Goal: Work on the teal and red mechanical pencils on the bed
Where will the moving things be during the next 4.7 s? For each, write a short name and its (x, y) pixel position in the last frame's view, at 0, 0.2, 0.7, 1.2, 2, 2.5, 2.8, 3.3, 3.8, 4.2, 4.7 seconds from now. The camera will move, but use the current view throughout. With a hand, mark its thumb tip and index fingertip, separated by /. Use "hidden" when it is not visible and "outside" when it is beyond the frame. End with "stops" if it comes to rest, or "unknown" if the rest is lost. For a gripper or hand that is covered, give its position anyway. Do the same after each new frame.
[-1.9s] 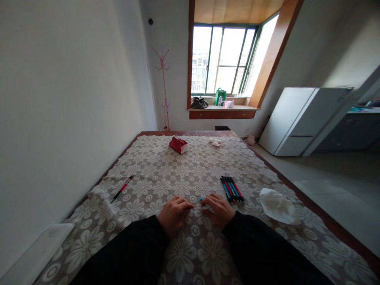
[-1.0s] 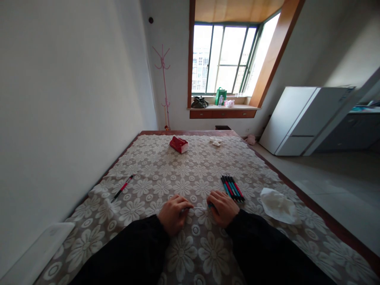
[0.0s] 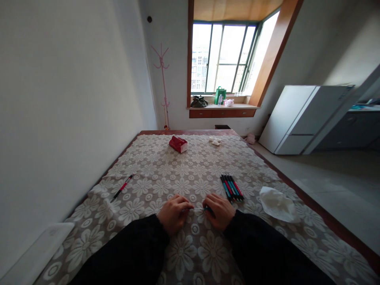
teal and black mechanical pencil: (204, 208) (202, 208) (199, 210) (196, 210) (196, 210) (196, 208) (197, 212) (197, 211) (195, 207) (199, 206) (201, 202)
left hand: (188, 210)/(195, 210) (190, 210)/(196, 210) (192, 211)/(193, 210) (193, 213)/(194, 210) (194, 212)/(193, 210) (194, 213)/(192, 211) (193, 210)/(190, 213) (194, 212)/(191, 212) (193, 211)/(191, 208) (189, 205)/(188, 207) (188, 203)/(186, 209)
right hand: (209, 212)/(204, 209) (205, 210)/(201, 210) (203, 213)/(197, 210) (199, 212)/(195, 211) (199, 209)/(198, 210) (198, 211)/(199, 211) (196, 215)/(198, 210) (197, 214)/(200, 212) (197, 210)/(203, 209) (197, 209)/(201, 205) (202, 203)/(204, 201)

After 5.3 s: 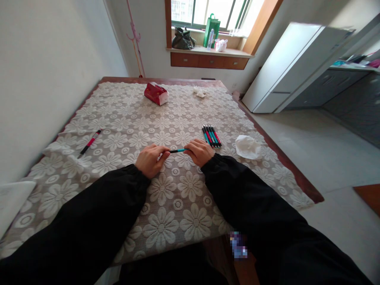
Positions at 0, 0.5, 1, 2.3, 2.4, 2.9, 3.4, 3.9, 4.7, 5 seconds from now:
teal and black mechanical pencil: (182, 150) (178, 155) (177, 155) (176, 153) (176, 152) (189, 141) (194, 139) (200, 136) (205, 136) (205, 136)
red and black mechanical pencil: (90, 142) (90, 142) (90, 142) (90, 142) (90, 142) (90, 142) (90, 139) (114, 142) (174, 150) (176, 154)
left hand: (170, 153)/(170, 153) (173, 158)/(174, 156) (173, 158)/(174, 155) (171, 156)/(171, 153) (170, 154)/(171, 151) (147, 140)/(146, 136) (99, 137)/(93, 138) (119, 136)/(123, 130) (173, 151)/(170, 145) (168, 155)/(169, 156)
right hand: (183, 151)/(185, 152) (180, 158)/(182, 156) (180, 156)/(181, 154) (194, 146)/(180, 152) (190, 148)/(181, 154) (193, 145)/(195, 145) (198, 142)/(200, 145) (201, 140)/(203, 144) (182, 156)/(178, 153) (185, 157)/(181, 158)

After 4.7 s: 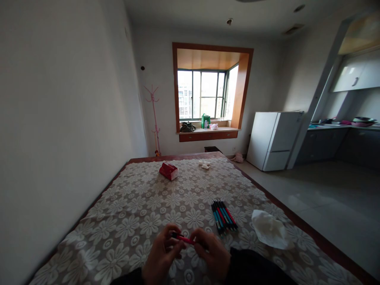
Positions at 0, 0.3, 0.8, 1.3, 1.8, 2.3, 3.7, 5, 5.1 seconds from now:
red and black mechanical pencil: (186, 240) (189, 244) (187, 245) (193, 247) (192, 248) stops
left hand: (186, 241)/(182, 232) (180, 246)/(181, 248) (183, 247)/(182, 246) (183, 248)/(183, 249) (184, 251)/(183, 253) (183, 250)/(183, 246) (183, 252)/(182, 250) unknown
right hand: (195, 248)/(191, 243) (199, 248)/(195, 250) (195, 249)/(193, 249) (195, 248)/(189, 246) (196, 241)/(201, 258) (197, 245)/(197, 251) (196, 246)/(198, 255) (189, 251)/(192, 248) (190, 249)/(192, 245)

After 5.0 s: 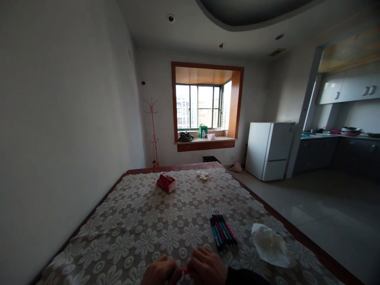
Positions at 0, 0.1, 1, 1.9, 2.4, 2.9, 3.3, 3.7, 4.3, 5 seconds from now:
red and black mechanical pencil: (186, 271) (188, 269) (187, 258) (188, 260) (184, 261) (189, 265) (185, 267) (189, 266) (190, 263) (191, 261)
right hand: (187, 273)/(190, 269) (188, 271)/(190, 266) (200, 256)/(198, 260) (198, 262)/(197, 265) (194, 267)/(194, 269) (201, 255)/(198, 256) (195, 267)/(193, 269) (199, 256)/(197, 259) (197, 267)/(196, 265) (200, 263)/(198, 263)

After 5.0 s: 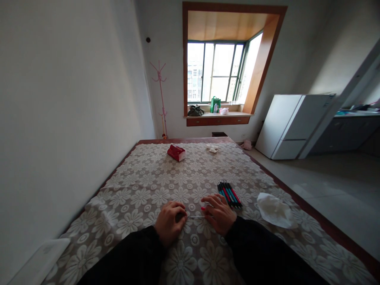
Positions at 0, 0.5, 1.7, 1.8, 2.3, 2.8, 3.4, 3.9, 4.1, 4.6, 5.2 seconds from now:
red and black mechanical pencil: (199, 213) (199, 215) (199, 211) (198, 211) (196, 220) (200, 210) stops
left hand: (186, 217)/(188, 218) (187, 217)/(190, 219) (185, 215)/(189, 214) (185, 215)/(190, 214) (193, 224)/(196, 219) (186, 216)/(190, 215) (189, 220)/(194, 219) (188, 218)/(193, 217) (188, 218)/(193, 217) (189, 218)/(197, 218) (188, 215)/(196, 215)
right hand: (207, 215)/(205, 215) (204, 217)/(203, 217) (205, 213)/(203, 213) (204, 213)/(203, 214) (198, 219)/(198, 220) (213, 221)/(211, 220) (204, 219)/(205, 219) (206, 216)/(205, 217) (205, 216)/(204, 217) (203, 218)/(204, 220) (203, 216)/(203, 216)

